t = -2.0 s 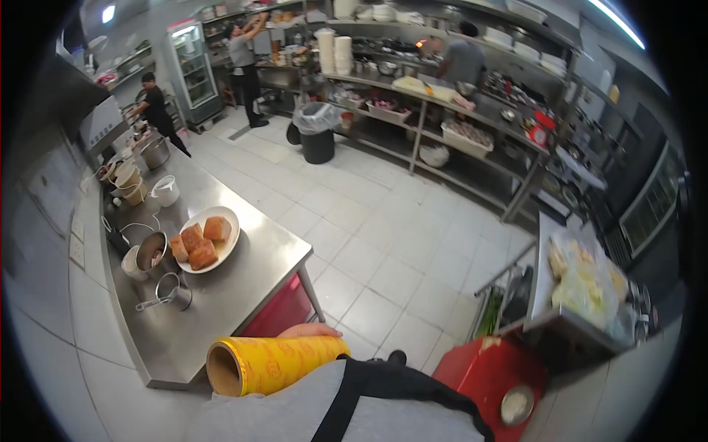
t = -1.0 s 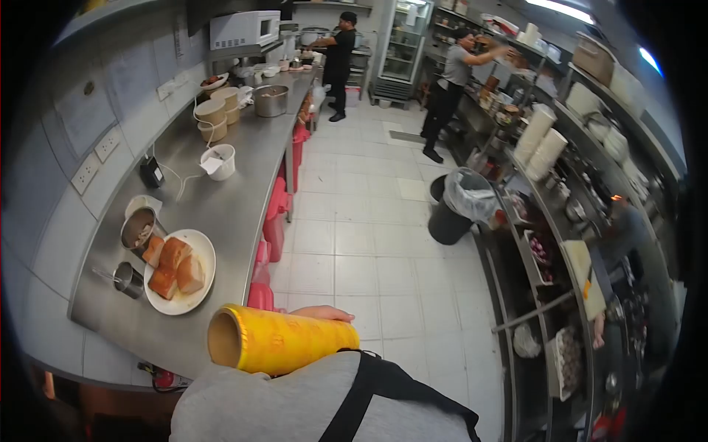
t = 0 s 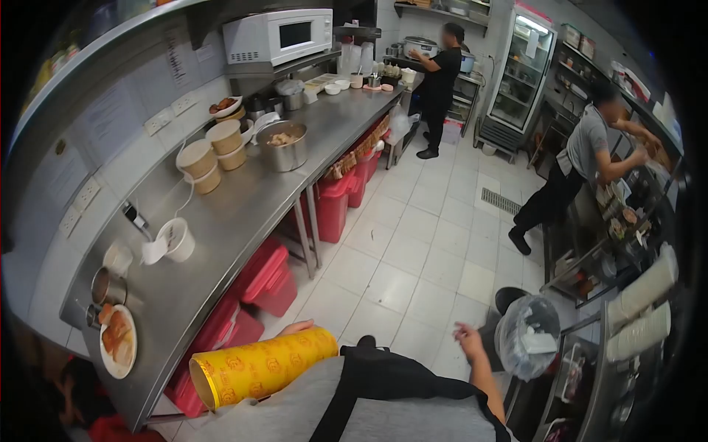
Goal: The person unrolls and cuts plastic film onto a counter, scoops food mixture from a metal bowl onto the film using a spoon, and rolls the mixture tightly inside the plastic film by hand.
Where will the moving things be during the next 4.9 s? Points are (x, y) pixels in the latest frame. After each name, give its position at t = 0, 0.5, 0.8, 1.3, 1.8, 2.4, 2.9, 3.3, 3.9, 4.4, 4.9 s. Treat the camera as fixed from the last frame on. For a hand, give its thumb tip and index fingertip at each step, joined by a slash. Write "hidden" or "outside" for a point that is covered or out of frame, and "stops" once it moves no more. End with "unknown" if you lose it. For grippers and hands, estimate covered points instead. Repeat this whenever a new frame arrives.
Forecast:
yellow roll of plastic film: (263, 366) (315, 264) (360, 217) (383, 116) (378, 99) (360, 106) (355, 98) stops
metal bowl of food mixture: (283, 146) (283, 146) (283, 146) (283, 146) (283, 146) (283, 146) (283, 146) (283, 146) (283, 146) (283, 146) (297, 137)
metal spoon: hidden hidden (278, 149) (278, 149) (278, 149) (278, 149) (278, 149) (278, 149) (278, 149) (278, 149) (295, 136)
left hand: (314, 318)/(324, 332) (355, 233)/(364, 242) (384, 190)/(394, 196) (375, 137)/(384, 140) (350, 112)/(351, 116) (337, 111)/(336, 118) (348, 108)/(337, 110) (345, 106)/(340, 111) (344, 97)/(341, 97) (310, 116)/(310, 123) (312, 134)/(303, 139)
right hand: (455, 336)/(456, 327) (475, 319)/(476, 324) (482, 244)/(486, 244) (415, 93)/(401, 78) (397, 86)/(390, 83) (373, 99)/(370, 100) (360, 85)/(357, 84) (365, 92)/(358, 87) (345, 93)/(344, 93) stops

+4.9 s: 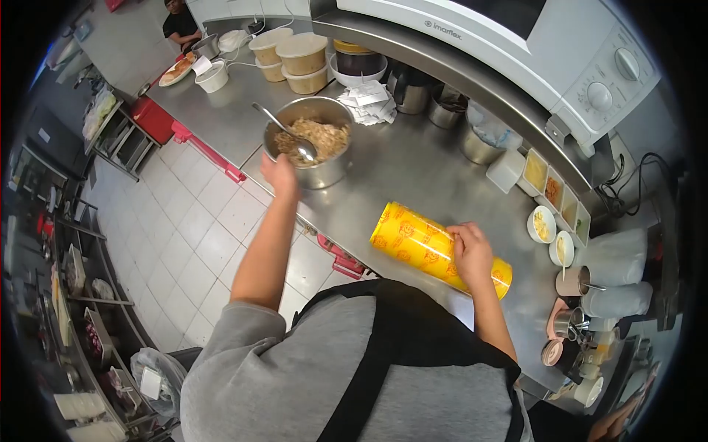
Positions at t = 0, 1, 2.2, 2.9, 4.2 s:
yellow roll of plastic film: (439, 250) (441, 260) (448, 257) (446, 259) (432, 282)
metal bowl of food mixture: (310, 141) (360, 123) stops
metal spoon: (290, 134) (348, 113) stops
clear sheet of plastic film: hidden hidden hidden (504, 266) (470, 234)
left hand: (284, 156)/(269, 144) (449, 240)/(449, 234) (454, 231)/(452, 228) (490, 264)/(491, 257) (440, 170)/(436, 172)
right hand: (458, 235)/(453, 231) (504, 304)/(511, 289) (510, 291)/(510, 285) (515, 269)/(520, 264) (527, 237)/(526, 239)

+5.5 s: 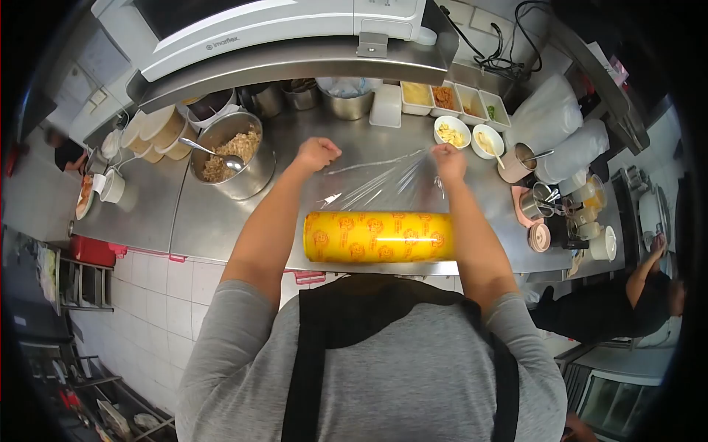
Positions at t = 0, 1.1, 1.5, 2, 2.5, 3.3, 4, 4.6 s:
yellow roll of plastic film: (382, 238) (382, 215) (382, 215) (382, 215) (382, 215) (383, 206) (381, 228) (379, 239)
left hand: (338, 155)/(337, 153) (339, 146)/(334, 145) (337, 149)/(336, 145) (379, 168)/(394, 159) (377, 177)/(397, 163) (310, 164)/(311, 170) (318, 236)/(319, 227) (316, 239)/(315, 237)
right hand: (434, 147)/(435, 148) (426, 144)/(430, 143) (422, 143)/(426, 141) (425, 146)/(429, 143) (439, 125)/(438, 121) (467, 178)/(458, 180) (459, 236)/(452, 233) (455, 257)/(451, 254)

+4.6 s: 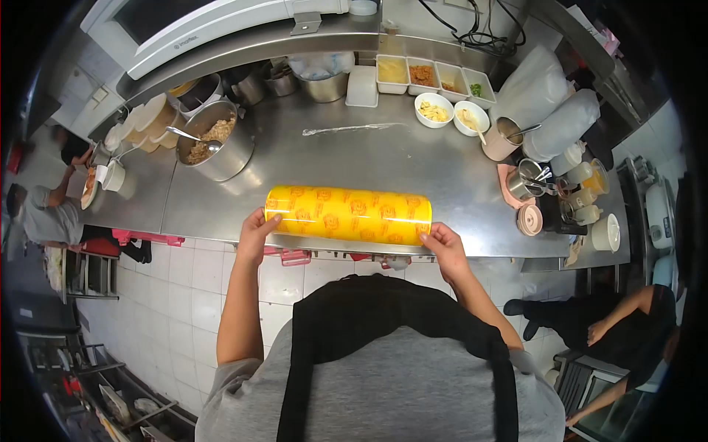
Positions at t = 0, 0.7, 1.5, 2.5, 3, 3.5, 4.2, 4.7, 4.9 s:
yellow roll of plastic film: (348, 215) (345, 259) (344, 275) (346, 284) (352, 295) (373, 282) outside outside (175, 354)
left hand: (278, 213)/(279, 211) (281, 278)/(278, 265) (287, 259)/(293, 260) (285, 279)/(288, 284) (291, 302)/(299, 306) (308, 298)/(319, 294) (352, 437)/outside outside (117, 369)/(112, 377)
right hand: (422, 233)/(419, 230) (400, 293)/(407, 275) (402, 305)/(415, 291) (281, 250)/(275, 241) (282, 250)/(275, 241) (282, 250)/(275, 239) (308, 278)/(300, 270) (395, 282)/(383, 280) (364, 258)/(352, 258)

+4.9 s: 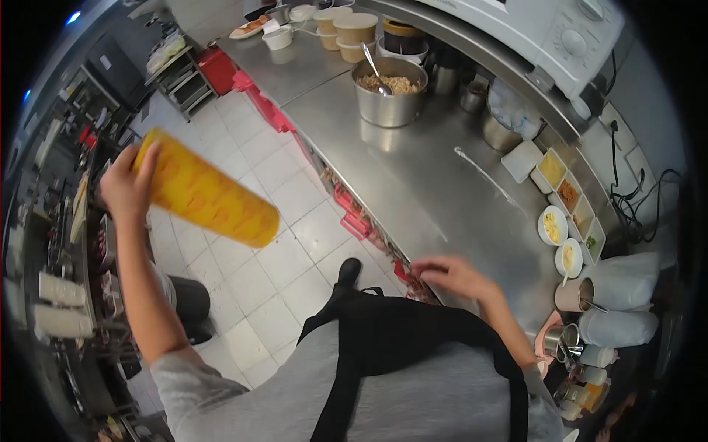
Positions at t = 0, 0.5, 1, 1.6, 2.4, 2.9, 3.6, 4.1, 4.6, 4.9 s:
yellow roll of plastic film: (207, 192) (298, 60) (292, 45) (303, 54) (308, 58) stops
metal spoon: (375, 72) (380, 82) (395, 86) (413, 67) (392, 96) (400, 88) (385, 88) (381, 94) (393, 86) (388, 86)
left hand: (154, 149)/(142, 151) (309, 23)/(293, 24) (317, 61)/(317, 54) (313, 31)/(291, 24) (359, 95)/(345, 85) (352, 89)/(350, 79) (350, 84)/(350, 77) (349, 82)/(350, 75) (352, 81)/(355, 76) (353, 81)/(355, 76)
right hand: (423, 274)/(413, 266) (359, 50)/(370, 40) (410, 67)/(406, 66) (423, 61)/(426, 66) (393, 92)/(396, 96) (406, 79)/(409, 83) (390, 84)/(392, 84) (378, 98)/(382, 101) (400, 77)/(404, 80) (391, 76)/(390, 77)

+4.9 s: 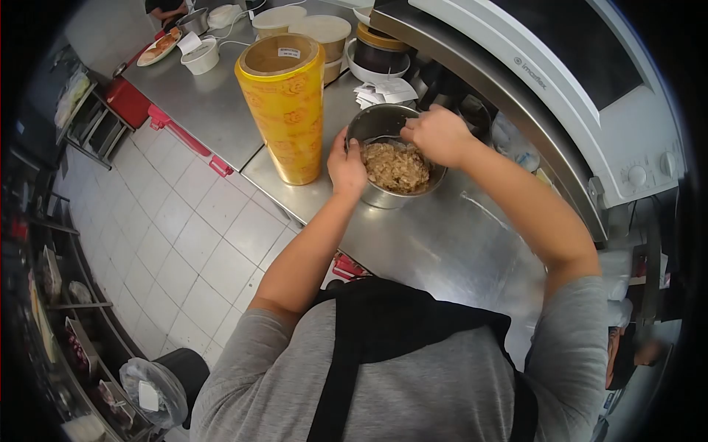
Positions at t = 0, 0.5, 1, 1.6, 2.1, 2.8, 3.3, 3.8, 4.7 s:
metal spoon: (398, 140) (418, 174) (402, 137) (415, 166) (425, 158) (416, 150) (398, 160) (405, 163) (418, 194)
right hand: (417, 140)/(413, 138) (448, 186)/(448, 183) (429, 137)/(428, 138) (448, 166)/(440, 166) (451, 160)/(449, 157) (432, 151)/(432, 149) (403, 178)/(402, 175) (427, 175)/(423, 173) (434, 205)/(426, 202)

